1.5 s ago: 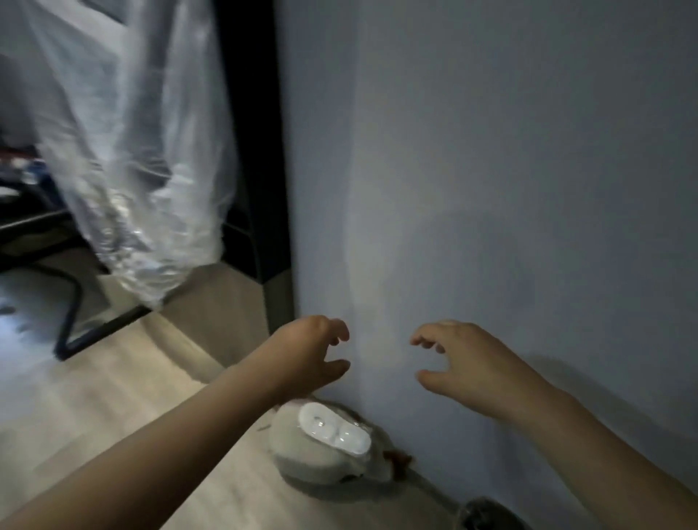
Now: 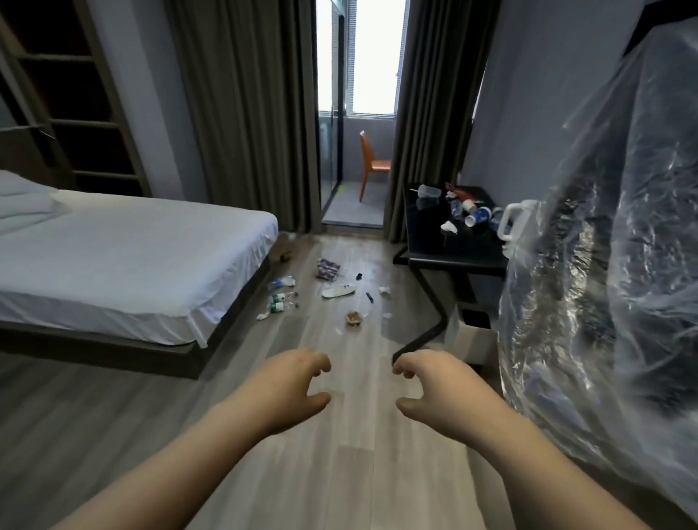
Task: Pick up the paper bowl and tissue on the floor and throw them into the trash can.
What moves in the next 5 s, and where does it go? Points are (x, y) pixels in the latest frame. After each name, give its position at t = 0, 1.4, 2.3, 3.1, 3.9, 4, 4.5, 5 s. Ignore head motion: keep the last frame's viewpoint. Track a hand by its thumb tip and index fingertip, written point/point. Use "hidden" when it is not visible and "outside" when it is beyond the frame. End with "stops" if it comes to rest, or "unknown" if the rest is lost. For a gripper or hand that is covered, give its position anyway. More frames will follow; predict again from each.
left hand: (335, 390)/(335, 363) (343, 224)/(342, 222) (340, 215)/(341, 215) (353, 268)/(352, 267) (357, 316)/(361, 305) (357, 318)/(363, 307) (351, 317)/(355, 306) (354, 308)/(353, 297)
right hand: (394, 392)/(387, 361) (375, 225)/(374, 224) (367, 221)/(368, 222) (373, 266)/(373, 268) (367, 315)/(367, 314) (368, 316)/(368, 315) (372, 316)/(373, 313) (381, 312)/(383, 311)

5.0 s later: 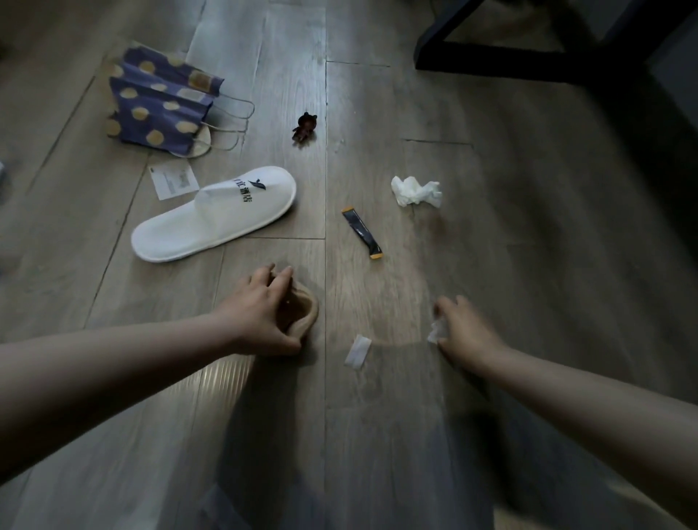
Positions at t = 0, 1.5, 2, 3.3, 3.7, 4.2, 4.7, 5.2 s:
brown paper bowl: (297, 311) (238, 359) (202, 367) (170, 368) stops
bunch of white tissue and wrapper scraps: (416, 192) (344, 312) (301, 363) (246, 353) (254, 367) (251, 383) (238, 382) (263, 377)
left hand: (302, 342)/(292, 260) (236, 406)/(238, 306) (196, 421)/(201, 322) (165, 419)/(169, 323) stops
right hand: (433, 331)/(436, 315) (352, 335)/(352, 327) (279, 447)/(298, 379) (231, 435)/(250, 326) (255, 424)/(265, 369) (288, 457)/(255, 339) (236, 454)/(225, 344) (266, 422)/(256, 379)

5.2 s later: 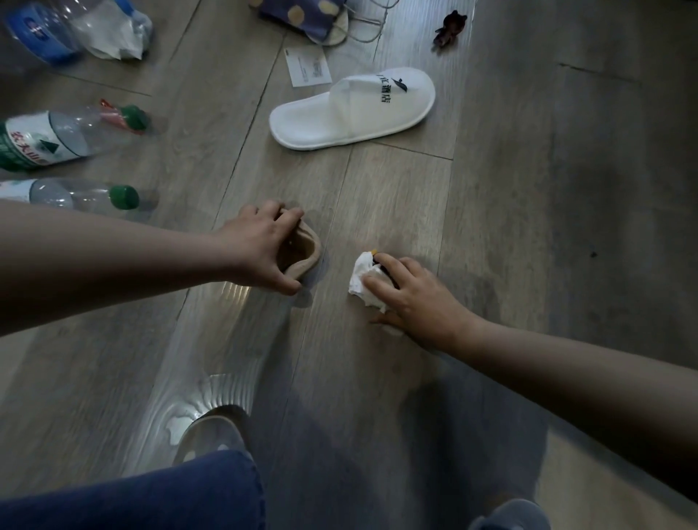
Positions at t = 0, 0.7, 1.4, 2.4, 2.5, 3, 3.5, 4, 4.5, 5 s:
brown paper bowl: (300, 250) (300, 250) (315, 238) (343, 234) (342, 235) (339, 234) (351, 236) (343, 146) hidden hidden
bunch of white tissue and wrapper scraps: (369, 281) (385, 290) (404, 277) (423, 312) (421, 313) (421, 318) (453, 263) (508, 160) hidden hidden
left hand: (301, 290)/(304, 207) (302, 289)/(304, 208) (322, 275)/(314, 195) (354, 269)/(339, 192) (355, 270)/(337, 192) (353, 273)/(332, 192) (367, 272)/(345, 193) (380, 164)/(323, 117) unknown
right hand: (373, 319)/(368, 280) (393, 319)/(377, 288) (403, 291)/(394, 271) (410, 337)/(418, 314) (409, 336)/(417, 320) (416, 330)/(421, 330) (444, 261)/(452, 267) (500, 157)/(513, 147) unknown

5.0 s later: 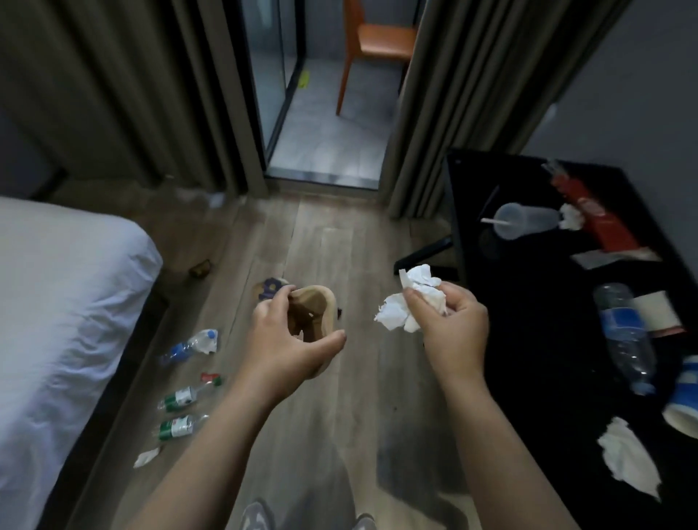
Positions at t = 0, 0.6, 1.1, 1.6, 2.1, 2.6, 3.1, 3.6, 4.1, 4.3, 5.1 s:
brown paper bowl: (311, 315) (424, 249) (591, 426) outside hidden hidden hidden hidden hidden hidden hidden
bunch of white tissue and wrapper scraps: (412, 298) (600, 313) outside hidden hidden hidden hidden hidden hidden hidden hidden
left hand: (344, 334)/(298, 281) (540, 330)/(507, 217) outside unknown
right hand: (408, 291)/(412, 290) outside unknown

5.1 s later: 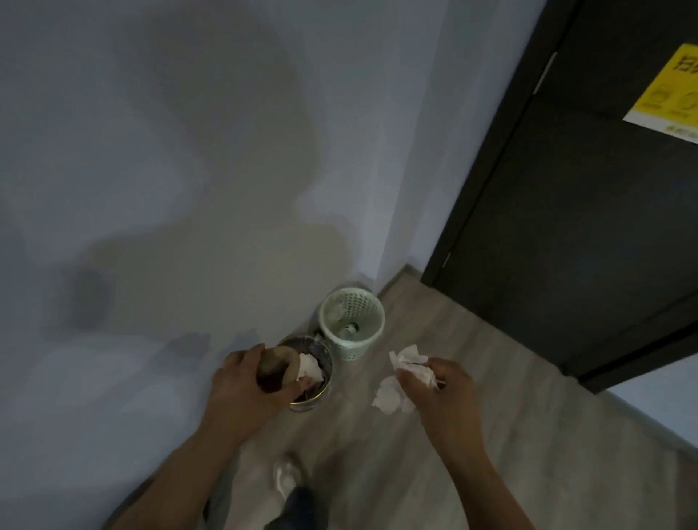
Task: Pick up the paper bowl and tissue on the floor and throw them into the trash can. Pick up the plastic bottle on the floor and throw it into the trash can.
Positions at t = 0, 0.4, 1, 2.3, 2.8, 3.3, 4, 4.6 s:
brown paper bowl: (278, 368) (289, 368) (296, 373) (311, 376) (311, 376) (311, 376) hidden hidden
bunch of white tissue and wrapper scraps: (404, 378) (385, 343) (376, 342) (292, 372) (292, 372) (292, 372) hidden hidden
left hand: (307, 385)/(268, 344) (300, 311)/(279, 306) (315, 311)/(295, 295) (261, 351)/(254, 346) (261, 336)/(248, 333) (213, 394)/(186, 393) unknown
right hand: (402, 371)/(406, 369) (366, 300)/(371, 295) (359, 290)/(364, 281) (302, 337)/(303, 335) (309, 318)/(306, 315) (247, 317)/(220, 312) unknown

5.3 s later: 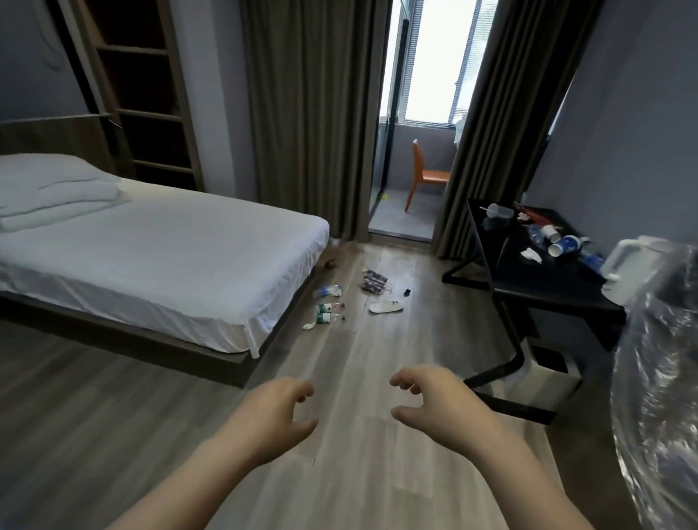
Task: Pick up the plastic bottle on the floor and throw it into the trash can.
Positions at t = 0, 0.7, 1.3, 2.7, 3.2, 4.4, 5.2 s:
left hand: (323, 412)/(321, 385) (350, 267)/(347, 261) (351, 235)/(347, 233) (343, 217)/(340, 219) (336, 234)/(334, 236) (331, 306)/(328, 305) (325, 319)/(324, 315)
right hand: (392, 405)/(386, 376) (384, 266)/(382, 259) (379, 230)/(377, 228) (363, 216)/(362, 218) (352, 231)/(351, 232) (340, 300)/(338, 298) (336, 307)/(336, 301)

